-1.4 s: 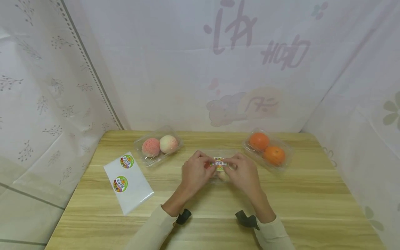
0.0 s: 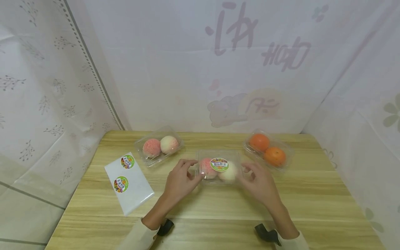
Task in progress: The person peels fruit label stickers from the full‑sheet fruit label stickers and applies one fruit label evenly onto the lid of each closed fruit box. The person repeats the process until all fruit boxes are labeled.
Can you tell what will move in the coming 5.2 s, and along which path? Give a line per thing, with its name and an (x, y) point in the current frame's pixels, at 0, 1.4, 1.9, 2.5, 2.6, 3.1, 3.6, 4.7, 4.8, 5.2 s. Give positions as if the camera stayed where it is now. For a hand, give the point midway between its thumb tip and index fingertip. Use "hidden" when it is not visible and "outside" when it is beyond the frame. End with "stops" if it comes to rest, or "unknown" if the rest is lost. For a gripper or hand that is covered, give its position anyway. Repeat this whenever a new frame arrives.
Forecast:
clear plastic box of peaches: (218, 168) (216, 161) (214, 156) (213, 149) (213, 147) (213, 143) stops
round fruit label sticker: (219, 165) (217, 158) (215, 152) (214, 145) (214, 143) (213, 139) stops
left hand: (208, 169) (205, 167) (205, 161) (205, 153) (205, 152) (204, 146) (204, 144) (198, 157) (194, 157) (168, 157)
right hand: (246, 172) (241, 168) (240, 162) (239, 156) (239, 155) (238, 149) (237, 146) (232, 151) (225, 152) (204, 152)

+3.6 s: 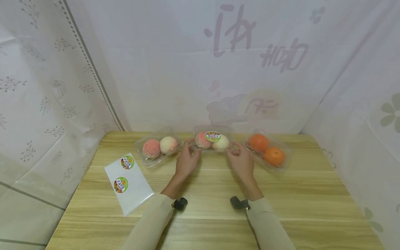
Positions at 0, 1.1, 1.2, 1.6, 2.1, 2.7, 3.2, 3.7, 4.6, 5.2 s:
clear plastic box of peaches: (159, 147) (159, 147) (159, 147) (159, 147) (159, 147) (159, 147) (159, 148) (160, 151) (166, 160) (170, 167)
left hand: (204, 144) (197, 157) (193, 157) (168, 158) (154, 157) (153, 156) (152, 157) (152, 159) (156, 169) (160, 175)
right hand: (236, 146) (231, 152) (224, 152) (204, 152) (189, 150) (186, 145) (185, 147) (186, 152) (192, 161) (196, 167)

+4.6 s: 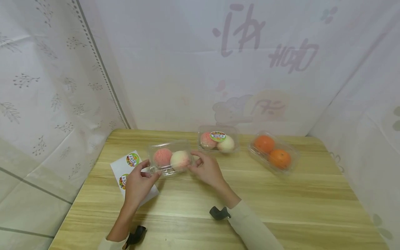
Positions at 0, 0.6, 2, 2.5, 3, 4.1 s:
clear plastic box of peaches: (171, 158) (175, 166) (192, 172) (199, 172) (206, 172) (211, 172)
left hand: (161, 167) (164, 174) (182, 178) (190, 177) (197, 176) (201, 176)
right hand: (196, 161) (200, 166) (218, 174) (226, 175) (233, 176) (239, 176)

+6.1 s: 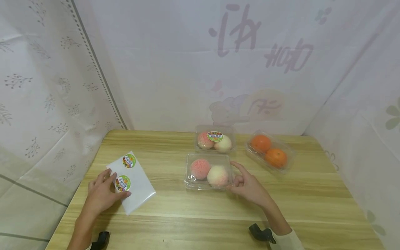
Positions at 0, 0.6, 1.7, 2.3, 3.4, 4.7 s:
white sticker backing sheet: (131, 182) (134, 180) (147, 177) (165, 175) (202, 184) (205, 184)
round fruit label sticker: (123, 183) (125, 180) (138, 171) (158, 171) (196, 181) (200, 180)
left hand: (128, 184) (131, 181) (145, 170) (165, 171) (204, 180) (208, 180)
right hand: (236, 175) (236, 175) (236, 176) (236, 176) (209, 170) (209, 172)

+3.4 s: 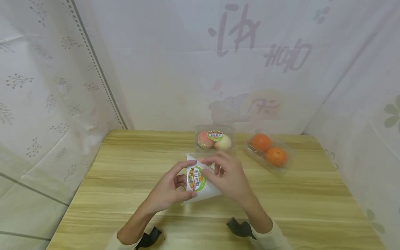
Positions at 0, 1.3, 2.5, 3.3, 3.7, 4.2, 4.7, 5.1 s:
white sticker backing sheet: (202, 182) (204, 182) (192, 174) (186, 169) (177, 176) (159, 181) (152, 183) (148, 183)
round fruit label sticker: (196, 179) (200, 179) (194, 176) (195, 174) (197, 171) (200, 172) (201, 170) (205, 168)
left hand: (204, 179) (208, 179) (198, 175) (188, 172) (177, 173) (158, 176) (147, 181) (145, 183)
right hand: (209, 169) (209, 171) (210, 170) (210, 172) (214, 171) (217, 172) (218, 171) (221, 168)

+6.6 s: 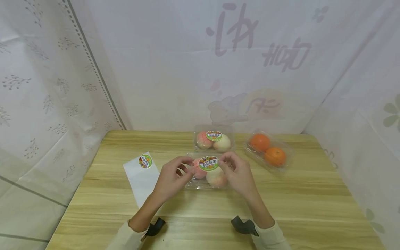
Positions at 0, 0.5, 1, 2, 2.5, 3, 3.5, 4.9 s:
left hand: (202, 166) (208, 165) (207, 163) (208, 163) (208, 163) (209, 164) (209, 165) (210, 168)

